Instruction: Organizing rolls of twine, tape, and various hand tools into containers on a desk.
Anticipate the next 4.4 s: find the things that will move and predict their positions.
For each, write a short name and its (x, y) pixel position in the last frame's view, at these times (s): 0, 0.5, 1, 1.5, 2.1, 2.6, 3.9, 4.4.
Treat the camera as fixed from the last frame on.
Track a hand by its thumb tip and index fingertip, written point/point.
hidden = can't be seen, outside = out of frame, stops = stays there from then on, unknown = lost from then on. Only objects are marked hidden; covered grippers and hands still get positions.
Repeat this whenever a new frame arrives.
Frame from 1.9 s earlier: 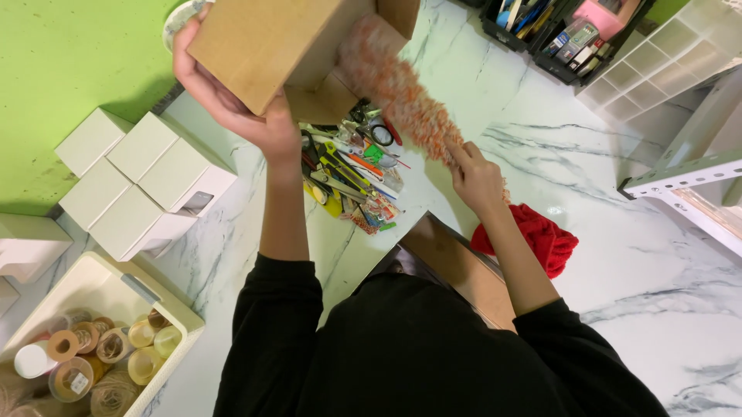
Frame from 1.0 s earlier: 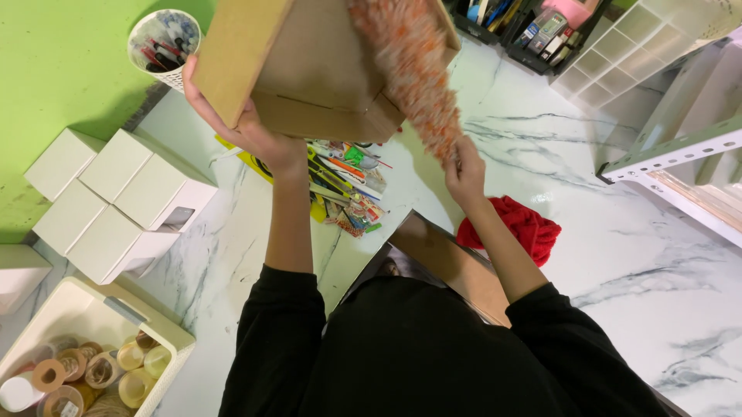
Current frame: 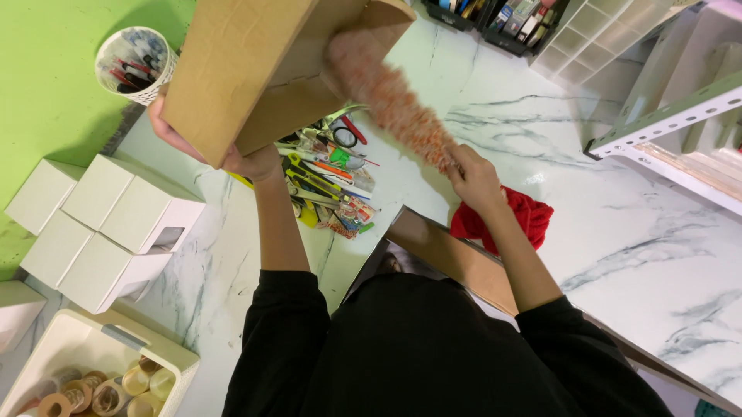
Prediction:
brown cardboard box: (278, 70) (344, 56) (472, 75) (482, 80) (478, 67) stops
orange and white fluffy duster: (400, 112) (503, 132) (598, 181) (617, 181) stops
red-handled pliers: (351, 127) (351, 127) (351, 127) (351, 127) (351, 127) (351, 127) (384, 101) (399, 109)
silver hole punch pliers: hidden hidden hidden (351, 129) (351, 129) (351, 129) (363, 136) (369, 153)
left hand: (222, 148)/(172, 95) (242, 117)/(218, 95) (359, 89)/(372, 75) (393, 67)/(395, 68) (344, 118)/(348, 107) (337, 165)/(343, 156) (365, 125)/(379, 124) (384, 143)/(389, 149)
right hand: (450, 166)/(447, 146) (539, 184)/(544, 165) (624, 227)/(633, 208) (533, 182)/(545, 151) (434, 163)/(429, 140) (364, 146)/(365, 123) (413, 136)/(404, 110) (425, 148)/(434, 123)

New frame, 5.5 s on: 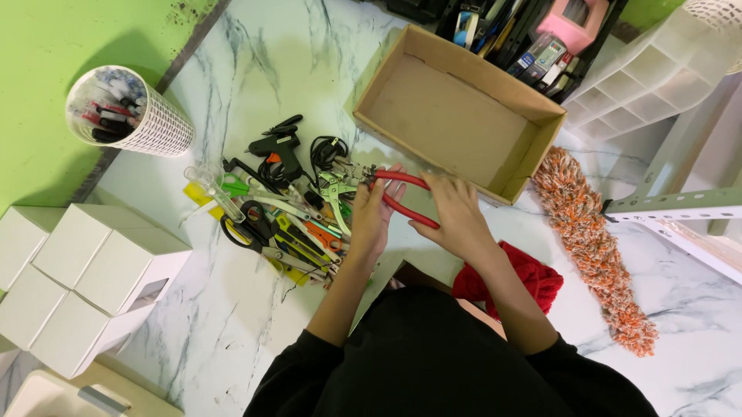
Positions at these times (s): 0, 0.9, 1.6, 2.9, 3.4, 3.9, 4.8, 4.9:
red-handled pliers: (397, 189) (400, 125) (391, 127) (394, 141) stops
left hand: (379, 180)/(385, 172) (410, 173)/(397, 137) (385, 178)/(374, 149) (316, 200)/(302, 180) (308, 203)/(294, 183) (288, 192)/(270, 176) (302, 205)/(300, 194) (301, 204)/(299, 194)
right hand: (410, 225)/(422, 173) (415, 153)/(417, 121) (405, 141)/(413, 107) (326, 179)/(314, 156) (345, 192)/(333, 167) (311, 204)/(302, 183) (333, 252)/(341, 211) (337, 248)/(341, 211)

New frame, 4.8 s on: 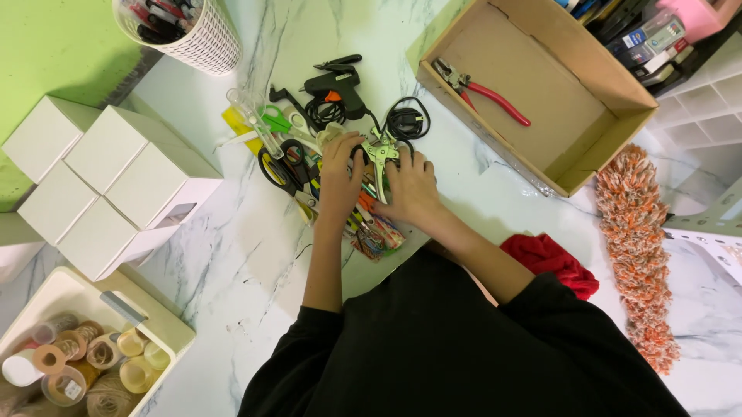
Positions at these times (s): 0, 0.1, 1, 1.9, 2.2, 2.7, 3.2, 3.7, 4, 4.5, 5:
silver hole punch pliers: (381, 158) (383, 158) (506, 63) (488, 60) (483, 57) (487, 51) stops
black glue gun with cord: (339, 88) (339, 88) (339, 88) (339, 88) (339, 88) (339, 88) (339, 88) (334, 91) (329, 87) (408, 96) (503, 83)
left hand: (360, 153)/(360, 140) (360, 152)/(360, 140) (498, 120)/(492, 100) (495, 117)/(486, 107) (496, 117)/(485, 107) (494, 116)/(491, 106) (384, 111)/(390, 102) (370, 112)/(329, 87) (345, 111)/(320, 91) (416, 146)/(393, 112) (491, 134)/(488, 97)
right hand: (376, 209)/(394, 169) (381, 207)/(394, 168) (519, 111)/(527, 75) (497, 94)/(508, 67) (485, 83)/(501, 58) (481, 70)/(504, 47) (421, 150)/(416, 132) (392, 155)/(381, 121) (399, 139)/(398, 114) (437, 103)/(414, 103) (498, 98)/(500, 88)

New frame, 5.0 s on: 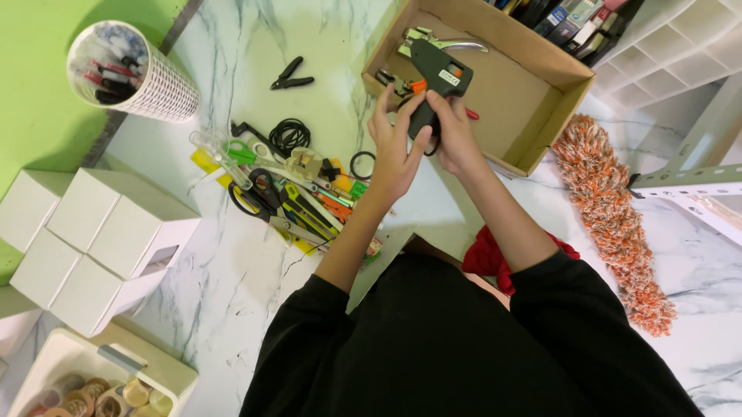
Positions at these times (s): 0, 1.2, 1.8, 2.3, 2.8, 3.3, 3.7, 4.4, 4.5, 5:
black glue gun with cord: (438, 79) (545, 100) (537, 103) (538, 96) (541, 58) stops
white and black device with handle: hidden hidden hidden hidden outside outside outside outside outside (498, 3)
left hand: (430, 129)/(419, 95) (531, 136)/(511, 112) (506, 118)/(505, 118) (501, 115)/(509, 99) outside outside outside outside outside outside
right hand: (434, 94)/(436, 84) (550, 115)/(561, 92) (525, 127)/(545, 84) (523, 124)/(543, 85) outside outside outside (467, 5)/outside (471, 22)/outside (493, 20)/outside

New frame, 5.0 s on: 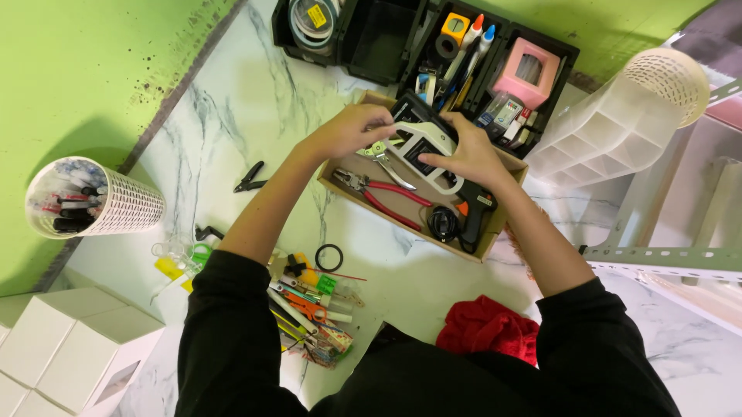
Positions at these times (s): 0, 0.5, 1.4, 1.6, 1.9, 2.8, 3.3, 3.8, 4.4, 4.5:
red-handled pliers: (379, 192) (379, 192) (379, 192) (379, 192) (379, 192) (379, 192) (379, 192) (381, 219) (408, 214) (415, 216)
silver hole punch pliers: (379, 156) (384, 163) (377, 177) (372, 188) (371, 193) (380, 196) (372, 193) (329, 172) (350, 185) (357, 186)
white and black device with handle: (424, 148) (426, 142) (447, 133) (418, 152) (403, 153) (392, 143) (397, 151) stops
left hand: (393, 132)/(387, 131) (388, 182)/(391, 143) (358, 188)/(379, 167) (352, 198)/(362, 184) (353, 204)/(362, 185) (371, 201)/(375, 188) (361, 192)/(380, 172) (314, 191)/(330, 155) (338, 205)/(360, 168) (349, 210)/(369, 176)
right hand: (423, 160)/(441, 117) (426, 155)/(445, 108) (450, 137)/(458, 102) (420, 152)/(422, 125) (399, 148)/(403, 130) (386, 162)/(381, 131) (397, 177)/(391, 155) (363, 220)/(351, 192) (385, 199)/(388, 189) (398, 200)/(401, 186)

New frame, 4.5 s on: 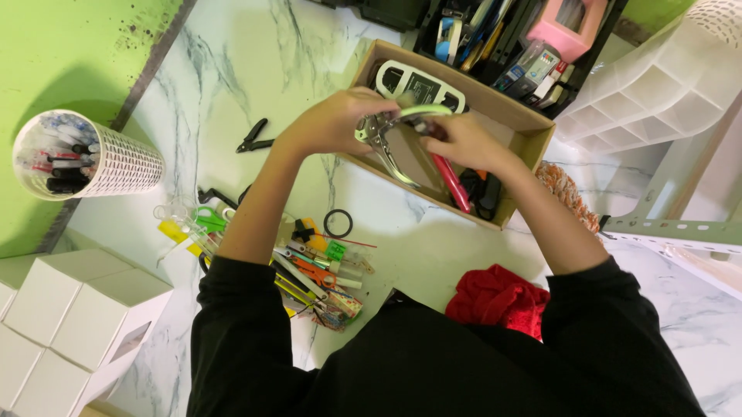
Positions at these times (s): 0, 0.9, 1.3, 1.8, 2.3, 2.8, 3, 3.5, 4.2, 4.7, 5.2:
red-handled pliers: (441, 162) (488, 118) (433, 110) (417, 128) (387, 159) (400, 168) stops
silver hole punch pliers: (380, 127) (383, 137) (385, 141) (387, 138) (375, 130) (380, 135) (378, 138) (380, 150) stops
black-handled scissors: (239, 262) (239, 262) (239, 262) (239, 262) (239, 262) (239, 262) (239, 262) (239, 262) (239, 262) (239, 262) (266, 282)
small clear tape roll: (282, 229) (282, 229) (282, 229) (282, 229) (282, 229) (282, 229) (282, 229) (282, 229) (300, 234) (291, 257) (291, 257)
left hand: (374, 152)/(398, 112) (372, 135)/(390, 120) (376, 146)/(395, 125) (379, 150)/(391, 116) (354, 138)/(358, 126) (365, 153)/(360, 157) (367, 165)/(367, 157) (264, 264)/(260, 251) (254, 319)/(249, 308) (242, 313)/(205, 316) (264, 319)/(248, 315)
right hand: (425, 144)/(428, 130) (486, 118)/(489, 93) (428, 113)/(442, 79) (413, 131)/(419, 102) (378, 163)/(377, 142) (382, 155)/(388, 133) (394, 165)/(397, 137) (329, 279)/(315, 259) (309, 225)/(296, 216) (272, 306)/(253, 294) (271, 319)/(247, 292)

